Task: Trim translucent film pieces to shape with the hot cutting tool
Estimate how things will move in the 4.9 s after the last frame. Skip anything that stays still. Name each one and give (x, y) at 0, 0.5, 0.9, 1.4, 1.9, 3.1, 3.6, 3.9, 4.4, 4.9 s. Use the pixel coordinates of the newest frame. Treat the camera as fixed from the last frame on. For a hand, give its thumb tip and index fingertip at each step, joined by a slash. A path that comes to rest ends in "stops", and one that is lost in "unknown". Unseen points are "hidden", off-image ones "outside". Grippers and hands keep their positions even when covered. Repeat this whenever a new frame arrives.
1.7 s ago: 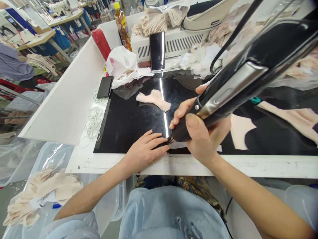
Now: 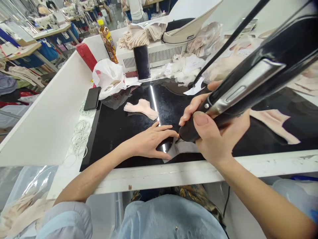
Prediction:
black hot cutting tool: (248, 83) (251, 83) (243, 82) (247, 91) (247, 104) (278, 79) (271, 69) (266, 68) (255, 74) (258, 82)
translucent film piece: (181, 147) (183, 146) (181, 146) (181, 148) (177, 151) (176, 140) (176, 139) (176, 141) stops
left hand: (171, 159)/(180, 137) (173, 163)/(181, 136) (173, 165)/(180, 136) (174, 167)/(181, 136) (173, 167)/(180, 134) (158, 133)/(159, 135) (185, 151)/(183, 133) (184, 158)/(184, 133) (182, 159)/(183, 133) (181, 159)/(183, 137)
right hand: (188, 115)/(214, 93) (198, 110)/(220, 88) (192, 109)/(212, 85) (194, 118)/(213, 93) (190, 131)/(209, 103) (218, 102)/(245, 79) (206, 102)/(233, 88) (204, 99)/(230, 85) (203, 101)/(221, 87) (203, 108)/(221, 89)

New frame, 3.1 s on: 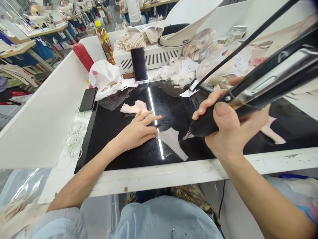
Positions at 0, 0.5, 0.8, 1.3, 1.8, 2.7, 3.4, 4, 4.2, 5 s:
black hot cutting tool: (261, 84) (255, 75) (251, 74) (241, 80) (245, 87) (266, 109) (277, 101) (261, 95) (252, 99) (260, 87)
translucent film piece: (171, 141) (172, 140) (172, 142) (171, 142) (171, 143) (171, 142) (174, 143) (178, 143) (175, 142) (177, 139)
left hand: (154, 134)/(156, 136) (180, 152)/(179, 134) (179, 158)/(179, 135) (177, 160)/(179, 135) (177, 160)/(178, 138) (176, 160)/(180, 136) (170, 143)/(175, 139) (171, 148)/(176, 146) (172, 149)/(176, 147) (172, 153)/(178, 147)
right hand: (209, 105)/(233, 83) (198, 104)/(223, 91) (197, 102)/(220, 89) (196, 103)/(213, 90) (195, 110)/(212, 93) (206, 134)/(223, 107) (216, 124)/(241, 101) (213, 114)/(233, 98) (199, 122)/(218, 98) (204, 114)/(230, 98)

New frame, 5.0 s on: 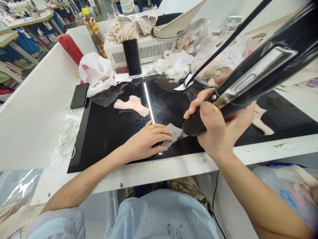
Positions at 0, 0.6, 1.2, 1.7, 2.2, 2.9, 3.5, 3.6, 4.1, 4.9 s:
black hot cutting tool: (251, 76) (246, 85) (237, 94) (236, 100) (283, 72) (266, 80) (277, 77) (284, 74) (289, 73) (234, 62)
translucent film piece: (171, 134) (170, 135) (167, 137) (166, 139) (174, 134) (174, 135) (177, 135) (178, 135) (179, 136) (166, 137)
left hand: (167, 148)/(173, 142) (167, 151)/(173, 142) (167, 155)/(174, 142) (167, 157)/(173, 143) (173, 153)/(177, 141) (172, 152)/(178, 144) (171, 152)/(178, 144) (171, 152)/(177, 144) (170, 151)/(177, 144) (162, 130)/(162, 131)
right hand: (196, 107)/(222, 89) (190, 112)/(210, 92) (183, 122)/(200, 100) (183, 128)/(200, 101) (214, 105)/(238, 90) (204, 107)/(228, 95) (213, 103)/(239, 92) (217, 102)/(244, 90) (225, 98)/(248, 86) (191, 121)/(187, 109)

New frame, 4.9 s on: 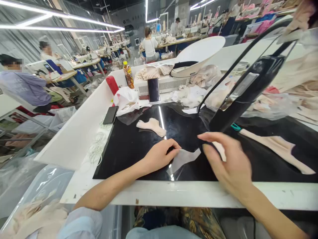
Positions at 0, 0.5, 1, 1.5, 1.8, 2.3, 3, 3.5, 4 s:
translucent film piece: (183, 158) (158, 142) (149, 125) (151, 125) (151, 125) hidden hidden hidden hidden
left hand: (178, 150)/(179, 151) (160, 135)/(159, 132) (147, 121)/(148, 115) (150, 122)/(153, 117) (149, 122)/(152, 116) (156, 102)/(156, 99) (161, 102)/(162, 99) (162, 105)/(163, 103) (189, 139)/(193, 138)
right hand: (206, 144)/(203, 134) (169, 140)/(168, 142) (153, 125)/(152, 126) (154, 126)/(155, 129) (153, 127)/(152, 128) (143, 140)/(136, 138) (143, 155)/(136, 153) (160, 169)/(154, 169) (247, 159)/(240, 155)

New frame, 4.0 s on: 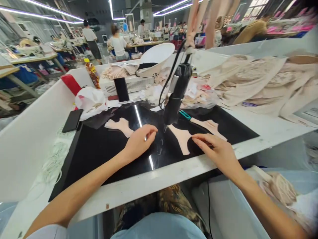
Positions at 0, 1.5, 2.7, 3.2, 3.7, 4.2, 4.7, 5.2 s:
translucent film piece: hidden (191, 104) (157, 155) (147, 157) (147, 153) stops
left hand: (154, 133)/(157, 132) (178, 150)/(181, 146) (156, 147)/(152, 149) (143, 148)/(143, 151) (142, 142)/(144, 141) (140, 145)/(142, 143) stops
right hand: (194, 141)/(190, 139) (196, 99)/(197, 103) unknown

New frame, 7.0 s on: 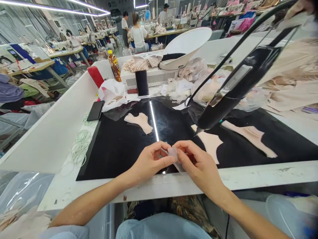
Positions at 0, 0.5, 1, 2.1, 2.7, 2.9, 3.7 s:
translucent film piece: (170, 154) (167, 155) (163, 156) (163, 156) (163, 156) hidden hidden
translucent film piece: (174, 156) (175, 155) (171, 151) (169, 154) (174, 157) (173, 157) (167, 148)
left hand: (178, 159)/(173, 155) (173, 149)/(174, 151) (166, 141)/(161, 149) (162, 143)/(161, 149) (163, 147)/(167, 157) (172, 148)/(170, 144) (162, 145)/(160, 142)
right hand: (176, 149)/(172, 151) (175, 149)/(176, 153) (183, 156)/(181, 158) (191, 164)/(184, 165) (178, 155)/(177, 159) (177, 154)/(177, 159) (177, 150)/(172, 149)

